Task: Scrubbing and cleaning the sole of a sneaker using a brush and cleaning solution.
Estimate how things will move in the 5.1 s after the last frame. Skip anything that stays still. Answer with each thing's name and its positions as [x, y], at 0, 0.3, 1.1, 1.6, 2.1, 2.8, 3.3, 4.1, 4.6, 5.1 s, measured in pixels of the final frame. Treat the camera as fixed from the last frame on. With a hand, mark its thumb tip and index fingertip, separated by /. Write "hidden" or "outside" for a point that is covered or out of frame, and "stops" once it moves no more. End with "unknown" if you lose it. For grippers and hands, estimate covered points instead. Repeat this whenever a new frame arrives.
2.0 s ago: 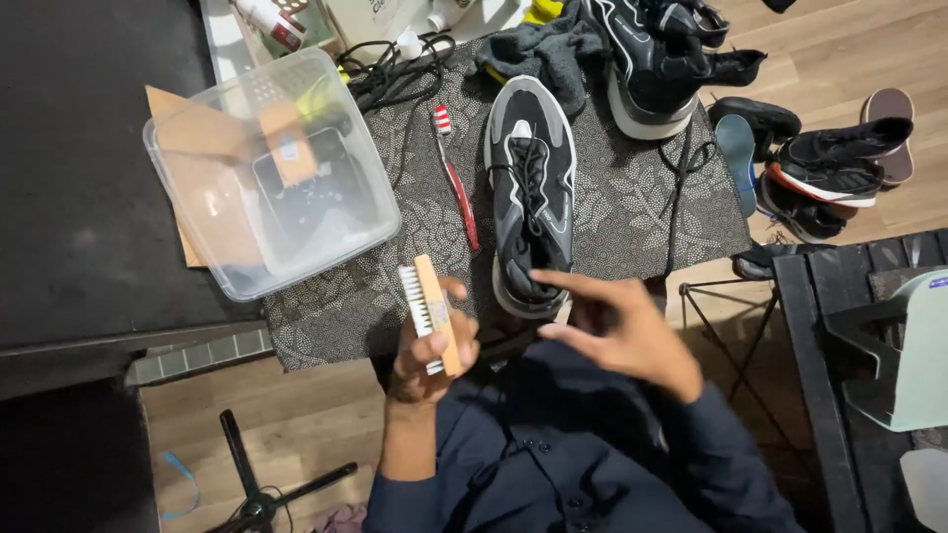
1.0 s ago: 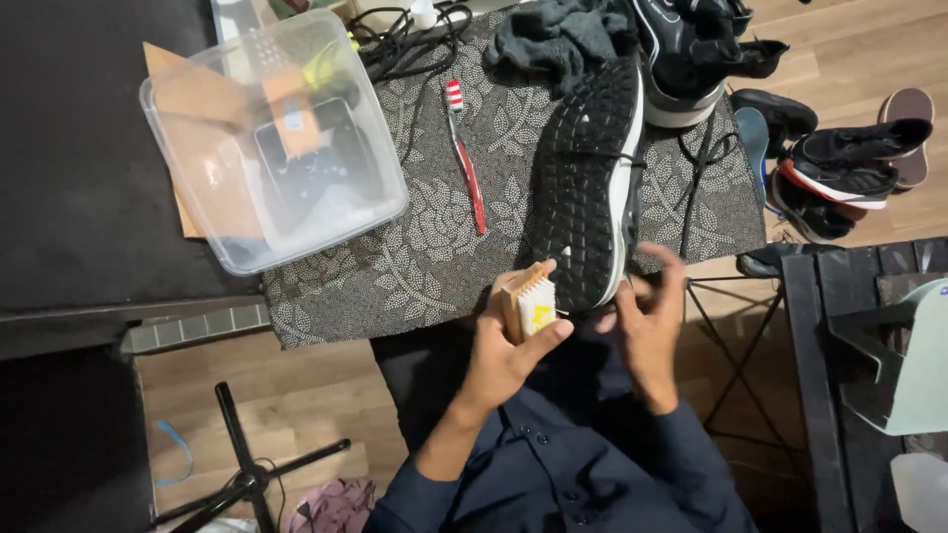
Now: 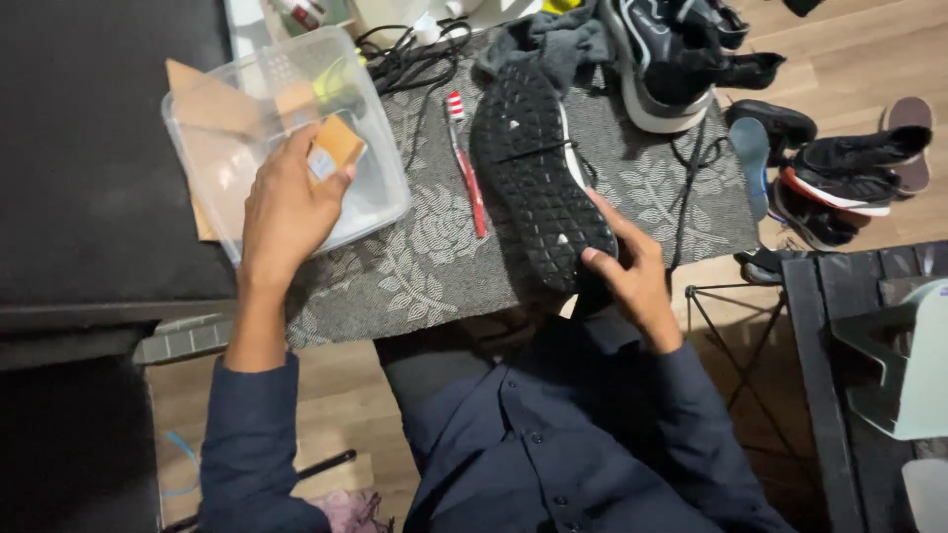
wooden scrub brush: [320, 160] [342, 170] [331, 177] [319, 168] [271, 166] [309, 92] [497, 99] [541, 136] [496, 87] [581, 202]
left hand: [351, 170]/[320, 129] [363, 191]/[348, 152] [351, 194]/[334, 156] [343, 189]/[322, 151] [283, 160]/[256, 144] [328, 99]/[288, 38] [521, 106]/[507, 57] [565, 141]/[556, 96] [515, 86]/[499, 53] [607, 218]/[598, 170]
right hand: [581, 253]/[590, 197] [580, 254]/[588, 199] [623, 199]/[593, 171] [599, 192]/[591, 134] [617, 196]/[609, 164] [574, 279]/[633, 203] [562, 291]/[621, 210] [567, 280]/[627, 211] [569, 278]/[628, 212] [581, 283]/[634, 216]

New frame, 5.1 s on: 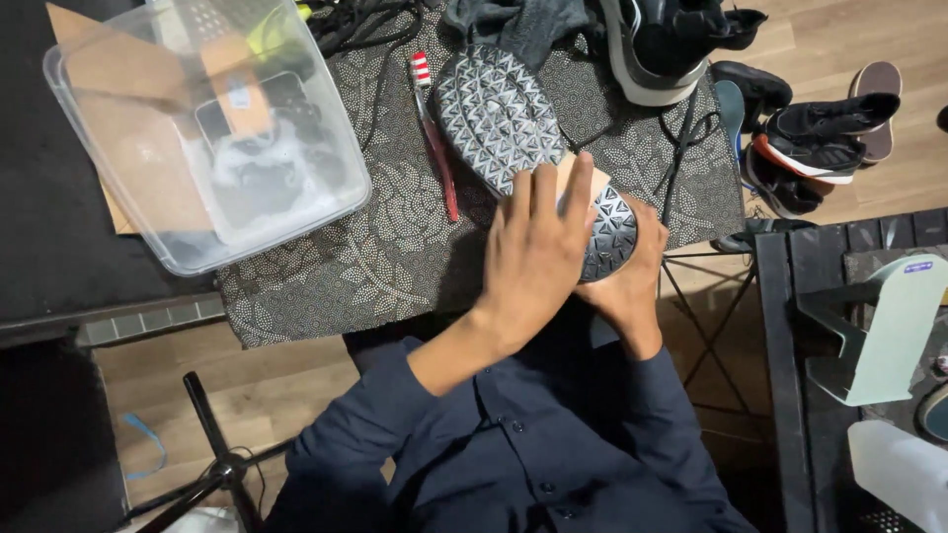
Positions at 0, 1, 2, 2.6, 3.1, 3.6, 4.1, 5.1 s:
wooden scrub brush: [564, 190] [571, 202] [512, 110] [536, 182] [554, 197] [490, 46] [581, 188] [541, 174]
left hand: [592, 207]/[585, 155] [597, 217]/[601, 169] [527, 120]/[541, 78] [552, 204]/[567, 152] [595, 212]/[557, 153] [529, 51]/[480, 15] [581, 198]/[587, 136] [565, 178]/[543, 119]
right hand: [560, 271]/[618, 200] [587, 240]/[618, 205] [553, 277]/[602, 214] [545, 270]/[602, 210] [565, 226]/[603, 201] [545, 266]/[610, 196] [549, 269]/[616, 206] [543, 278]/[608, 203]

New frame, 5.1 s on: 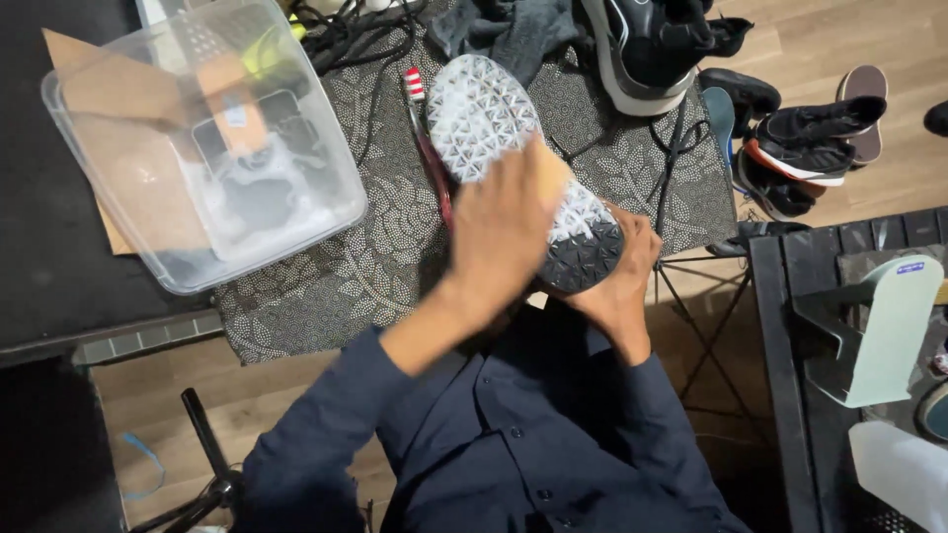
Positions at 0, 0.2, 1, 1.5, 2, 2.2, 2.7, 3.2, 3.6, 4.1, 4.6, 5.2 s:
wooden scrub brush: [533, 185] [517, 177] [499, 124] [597, 285] [553, 254] [500, 217] [478, 190] [471, 151] [532, 165] [542, 155] [574, 277] [582, 218]
left hand: [557, 189]/[533, 132] [539, 181]/[525, 125] [523, 125]/[486, 75] [616, 296]/[603, 240] [580, 268]/[554, 209] [525, 223]/[499, 169] [492, 196]/[476, 140] [493, 157]/[460, 105] [535, 165]/[540, 127] [574, 159]/[549, 112] [602, 289]/[600, 242] [611, 223]/[600, 171]
right hand: [539, 288]/[601, 212] [536, 282]/[597, 209] [546, 274]/[597, 204] [591, 240]/[602, 212] [545, 273]/[603, 209] [532, 281]/[596, 203] [529, 283]/[596, 208] [540, 270]/[599, 203] [542, 273]/[600, 203] [540, 272]/[601, 206] [565, 249]/[591, 213] [553, 259]/[594, 223]

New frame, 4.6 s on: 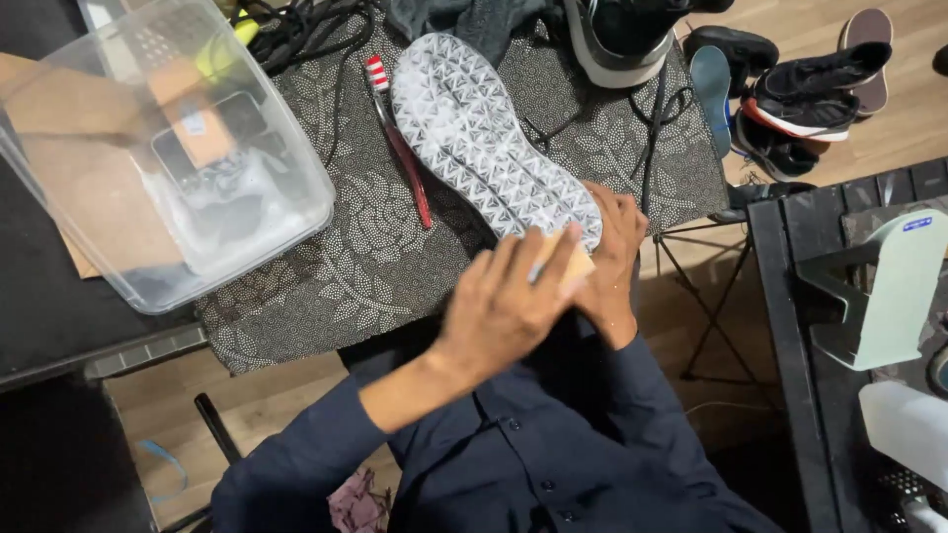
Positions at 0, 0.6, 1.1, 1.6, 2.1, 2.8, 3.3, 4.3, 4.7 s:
wooden scrub brush: [551, 266] [555, 204] [397, 42] [520, 186] [425, 29] [451, 64] [442, 80] [457, 57] [522, 148]
left hand: [581, 277]/[576, 229] [587, 207]/[570, 153] [419, 27]/outside [551, 192]/[527, 128] [456, 18]/outside [476, 74]/[438, 16] [471, 87]/[431, 38] [491, 48]/[446, 21] [553, 150]/[519, 95]
right hand: [548, 234]/[573, 194] [537, 246]/[577, 205] [510, 265]/[570, 185] [521, 261]/[574, 188] [513, 266]/[572, 189] [517, 262]/[568, 183] [519, 255]/[570, 187] [520, 262]/[568, 193] [513, 257]/[569, 202]

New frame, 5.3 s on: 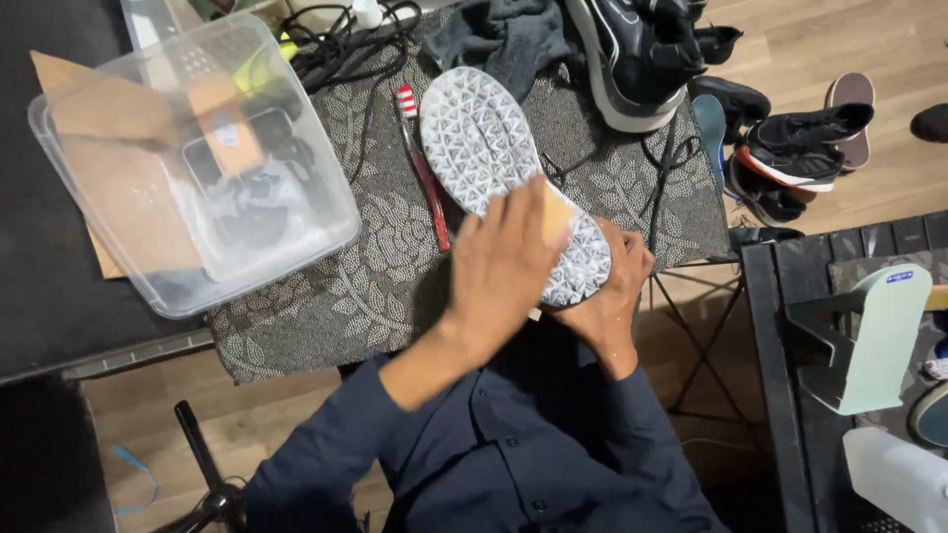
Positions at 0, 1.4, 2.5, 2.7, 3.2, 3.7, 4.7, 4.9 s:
wooden scrub brush: [538, 222] [562, 239] [498, 139] [559, 240] [603, 276] [595, 211] [461, 115] [517, 189]
left hand: [569, 229]/[538, 175] [589, 245]/[560, 195] [532, 143]/[491, 107] [590, 245]/[557, 192] [637, 275]/[601, 228] [616, 217]/[595, 161] [490, 116]/[450, 68] [545, 194]/[515, 140]
right hand: [531, 284]/[586, 225] [544, 270]/[586, 226] [534, 284]/[584, 224] [547, 267]/[589, 229] [591, 249]/[598, 223] [552, 281]/[600, 238] [542, 279]/[588, 222] [545, 278]/[583, 226]

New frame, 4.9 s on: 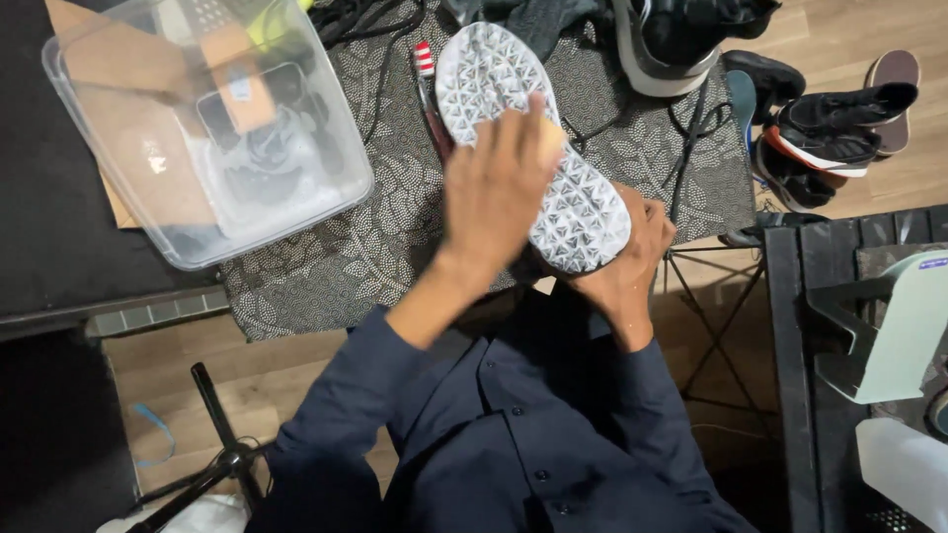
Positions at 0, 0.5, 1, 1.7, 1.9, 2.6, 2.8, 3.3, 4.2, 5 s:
wooden scrub brush: [533, 148] [548, 144] [547, 153] [495, 57] [559, 160] [526, 77] [563, 196] [507, 39] [489, 32] [520, 105]
left hand: [563, 155]/[533, 94] [568, 143]/[560, 84] [577, 157]/[552, 102] [523, 64]/[496, 6] [578, 155]/[568, 97] [558, 80]/[528, 25] [591, 198]/[575, 143] [539, 36]/[512, 12] [522, 19]/[495, 24] [546, 114]/[526, 52]

